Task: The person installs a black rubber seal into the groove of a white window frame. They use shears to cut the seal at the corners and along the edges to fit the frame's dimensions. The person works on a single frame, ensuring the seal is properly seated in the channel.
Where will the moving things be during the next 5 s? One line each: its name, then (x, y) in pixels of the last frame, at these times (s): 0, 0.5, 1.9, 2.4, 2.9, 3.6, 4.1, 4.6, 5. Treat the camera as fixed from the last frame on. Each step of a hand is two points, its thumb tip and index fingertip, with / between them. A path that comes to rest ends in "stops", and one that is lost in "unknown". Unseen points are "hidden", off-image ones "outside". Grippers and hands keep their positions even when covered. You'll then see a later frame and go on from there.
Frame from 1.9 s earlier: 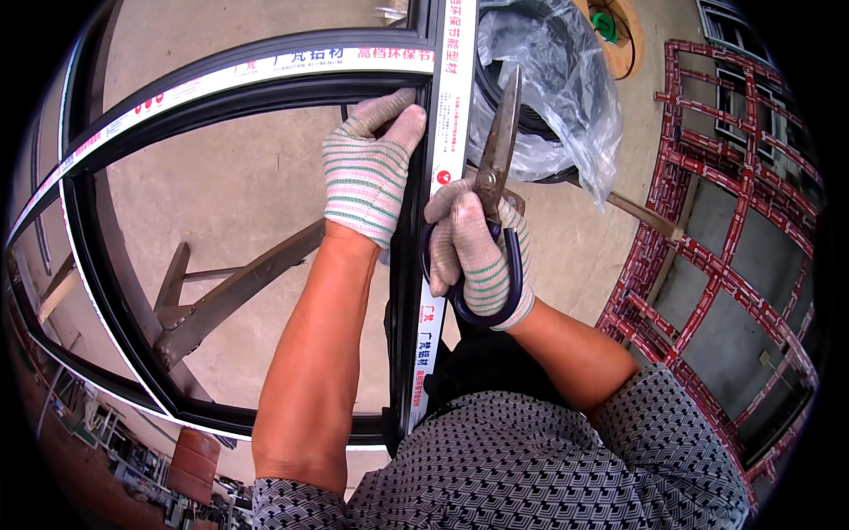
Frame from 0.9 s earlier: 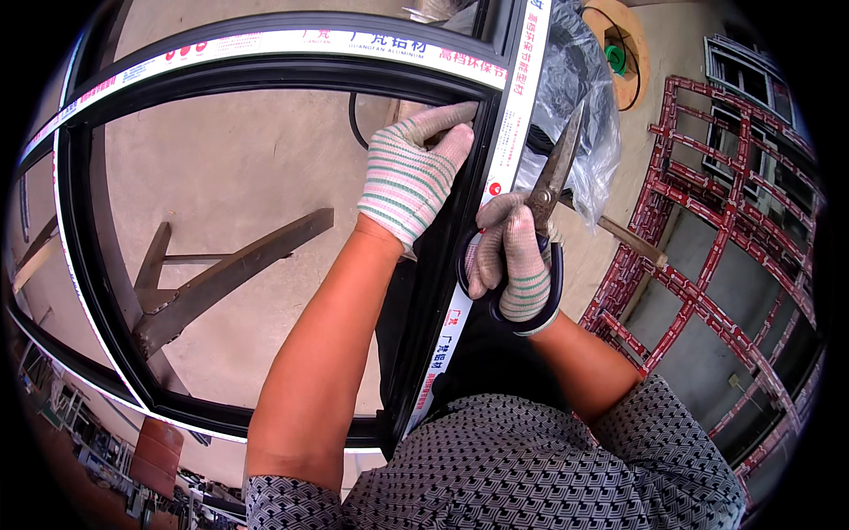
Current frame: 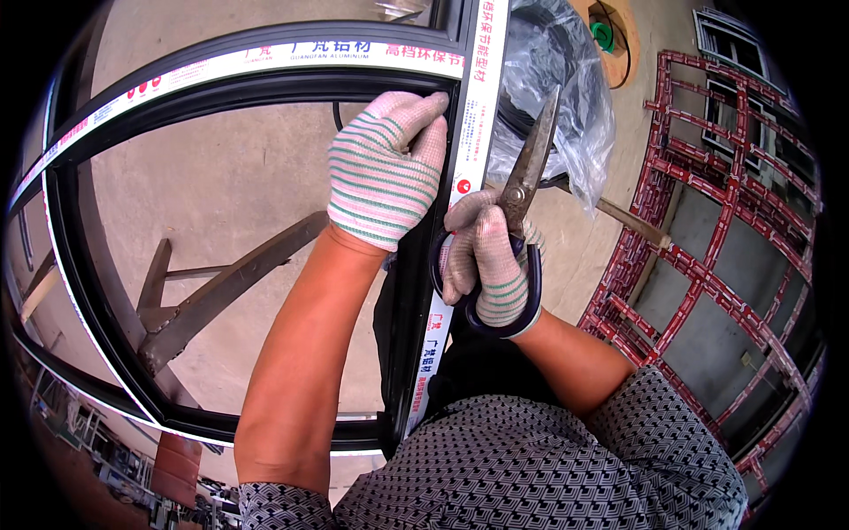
large metal shears with dark blue handles: (513, 209) (514, 204) (452, 246) (411, 273) (401, 265) (509, 148) (543, 174) (516, 208) (356, 303)
right hand: (486, 210)/(452, 223) (483, 207)/(451, 221) (422, 242)/(421, 251) (387, 281)/(394, 285) (375, 276)/(383, 278) (490, 132)/(486, 141) (529, 161)/(520, 161) (494, 211)/(486, 210) (354, 312)/(348, 297)

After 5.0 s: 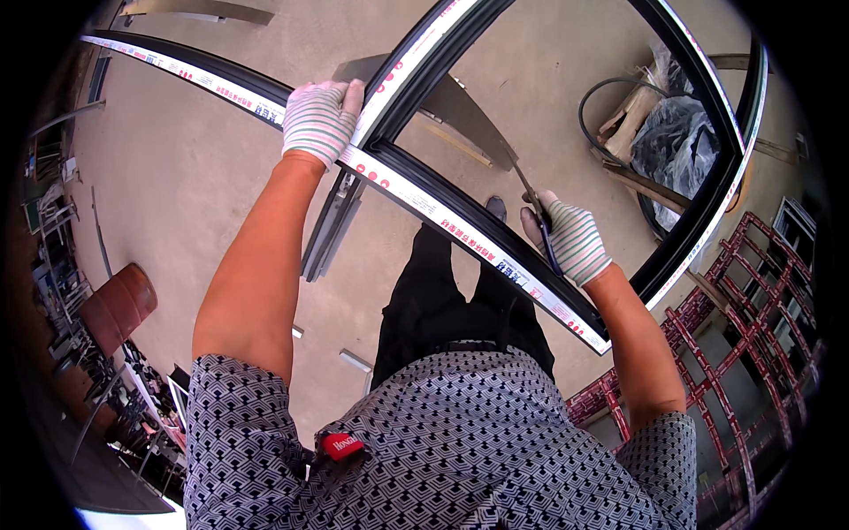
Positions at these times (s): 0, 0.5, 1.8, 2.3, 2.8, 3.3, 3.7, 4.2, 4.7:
large metal shears with dark blue handles: (537, 209) (480, 185) (460, 155) (459, 153) (458, 152) (466, 157) (472, 161) (471, 170) (465, 165)
right hand: (532, 214)/(532, 202) (466, 194)/(484, 185) (446, 183)/(467, 167) (442, 177)/(468, 165) (431, 176)/(481, 166) (454, 169)/(479, 164) (467, 167)/(476, 162) (462, 176)/(471, 167) (453, 176)/(464, 169)

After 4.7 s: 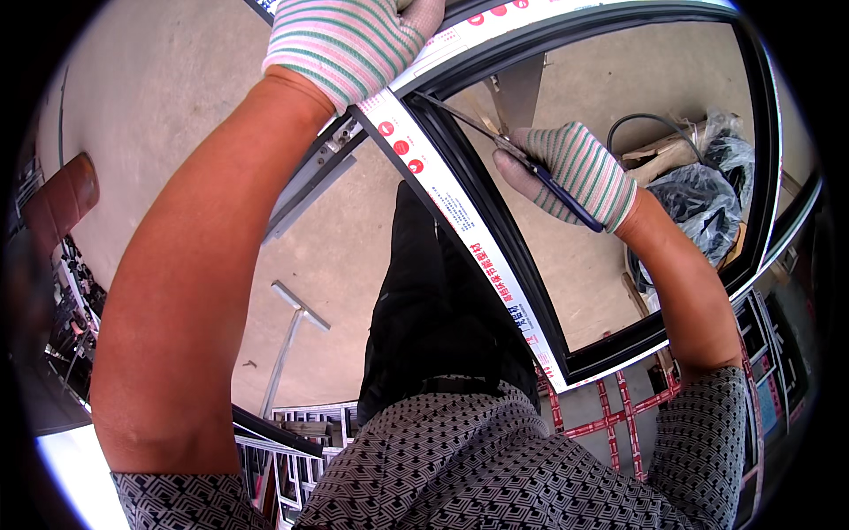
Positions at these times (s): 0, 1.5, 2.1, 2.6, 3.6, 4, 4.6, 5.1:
left hand: outside/(403, 22) outside/(415, 23) outside/(411, 22) outside/(420, 23) outside/(411, 24) stops
right hand: (500, 161)/(510, 155) (496, 157)/(501, 155) (505, 177)/(520, 162) (503, 164)/(522, 138) (498, 157)/(527, 156) (496, 159)/(533, 157) (503, 150)/(542, 165) (509, 158)/(528, 155)

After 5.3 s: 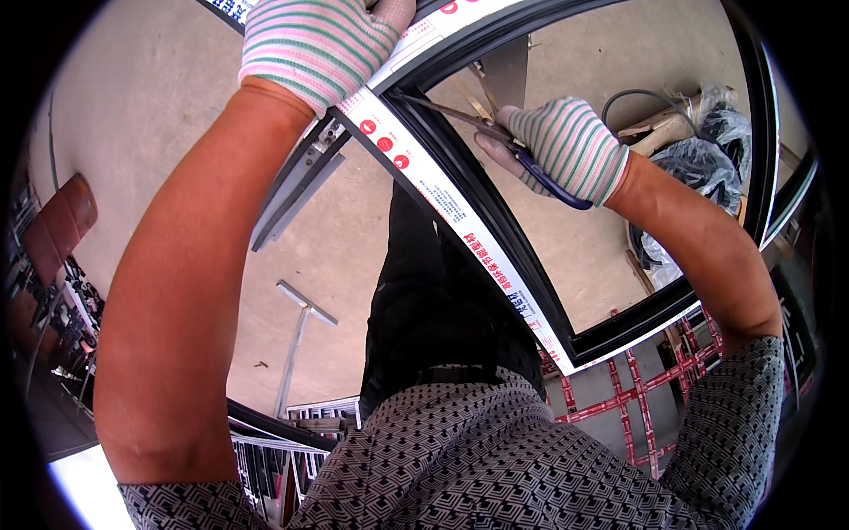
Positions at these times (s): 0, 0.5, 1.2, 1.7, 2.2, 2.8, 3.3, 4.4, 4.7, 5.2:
large metal shears with dark blue handles: (504, 138) (506, 135) (510, 140) (507, 136) (495, 135) (484, 141) (493, 168) (509, 138) (519, 140) (496, 156)
left hand: outside/(377, 13) outside/(374, 16) outside/(382, 17) outside/(379, 16) outside/(376, 20) outside/(376, 21) outside/(377, 20) outside/(388, 17) outside/(387, 17) outside/(394, 13)
right hand: (496, 141)/(513, 128) (486, 146)/(518, 130) (479, 154)/(517, 139) (489, 144)/(522, 134) (486, 140)/(500, 124) (483, 142)/(496, 131) (481, 168)/(500, 169) (482, 129)/(498, 120) (498, 133)/(516, 125) (490, 158)/(506, 153)

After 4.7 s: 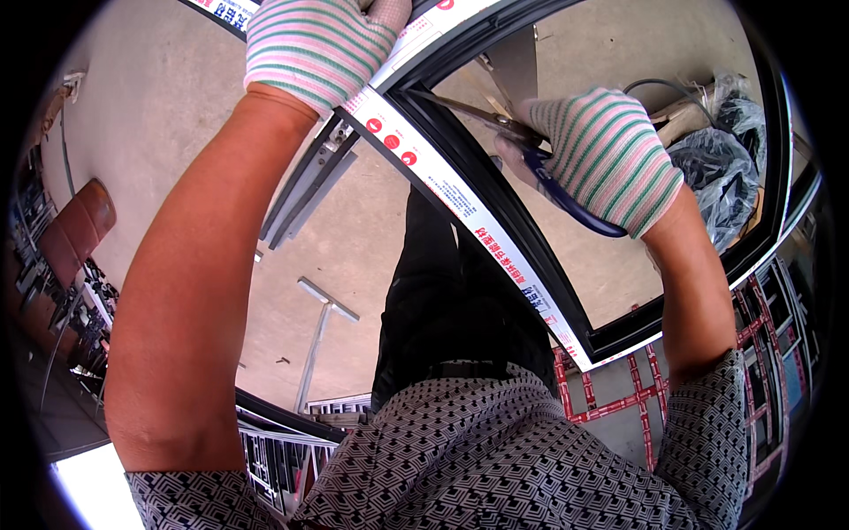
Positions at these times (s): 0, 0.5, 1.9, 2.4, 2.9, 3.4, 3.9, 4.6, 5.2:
large metal shears with dark blue handles: (523, 134) (501, 151) (554, 169) (605, 196) (658, 128) (725, 33) hidden hidden hidden
left hand: outside/(379, 20) outside/(386, 16) outside/(360, 30) outside outside outside outside outside outside
right hand: (501, 128)/(519, 119) (494, 153)/(511, 147) (544, 160)/(538, 167) (601, 186)/(587, 187) (659, 118)/(641, 127) unknown

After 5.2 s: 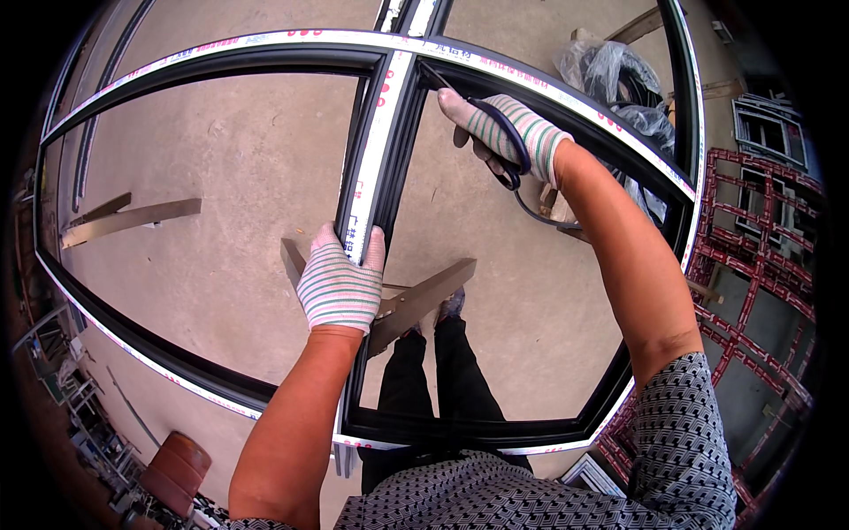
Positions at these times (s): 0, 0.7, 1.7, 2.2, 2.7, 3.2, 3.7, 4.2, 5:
large metal shears with dark blue handles: (467, 103) (465, 109) (465, 116) (461, 121) (467, 131) (452, 132) (448, 123) (446, 129) (440, 126)
right hand: (436, 95)/(469, 148) (442, 102)/(463, 149) (444, 118)/(469, 152) (442, 126)/(456, 138) (450, 133)/(456, 160) (437, 130)/(443, 145) (451, 134)/(459, 138) (433, 132)/(439, 141) (439, 129)/(446, 132)

